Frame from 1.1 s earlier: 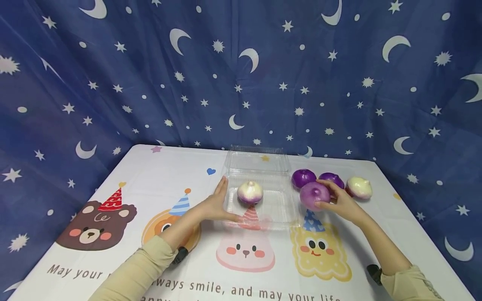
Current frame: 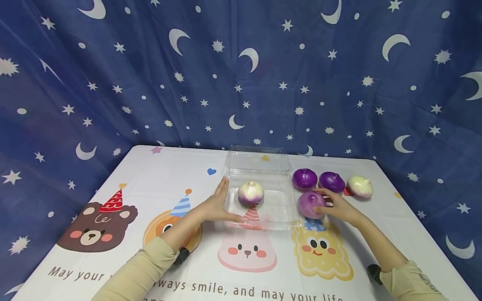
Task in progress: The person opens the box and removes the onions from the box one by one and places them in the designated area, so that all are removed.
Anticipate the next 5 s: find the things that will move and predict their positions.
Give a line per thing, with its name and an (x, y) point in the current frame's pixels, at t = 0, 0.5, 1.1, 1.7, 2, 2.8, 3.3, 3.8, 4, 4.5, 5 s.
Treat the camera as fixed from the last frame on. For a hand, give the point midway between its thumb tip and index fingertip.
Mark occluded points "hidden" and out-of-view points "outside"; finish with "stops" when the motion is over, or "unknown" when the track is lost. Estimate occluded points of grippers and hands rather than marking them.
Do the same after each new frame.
right hand: (313, 199) (312, 198) (317, 187) (308, 180) (301, 179) (275, 179) (261, 186) (254, 186) stops

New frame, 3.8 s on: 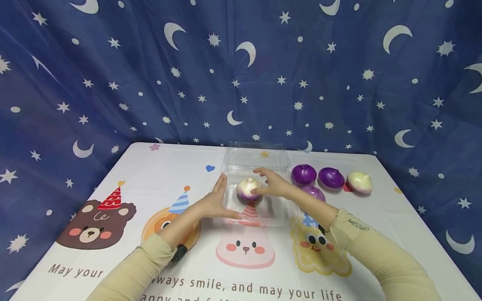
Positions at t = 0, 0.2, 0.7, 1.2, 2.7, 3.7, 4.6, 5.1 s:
white and purple onion: (249, 190) (250, 190) (250, 190) (250, 189) (266, 181) (301, 176) (329, 181) (338, 188)
right hand: (252, 182) (250, 183) (249, 185) (251, 185) (269, 179) (304, 176) (333, 179) (340, 186)

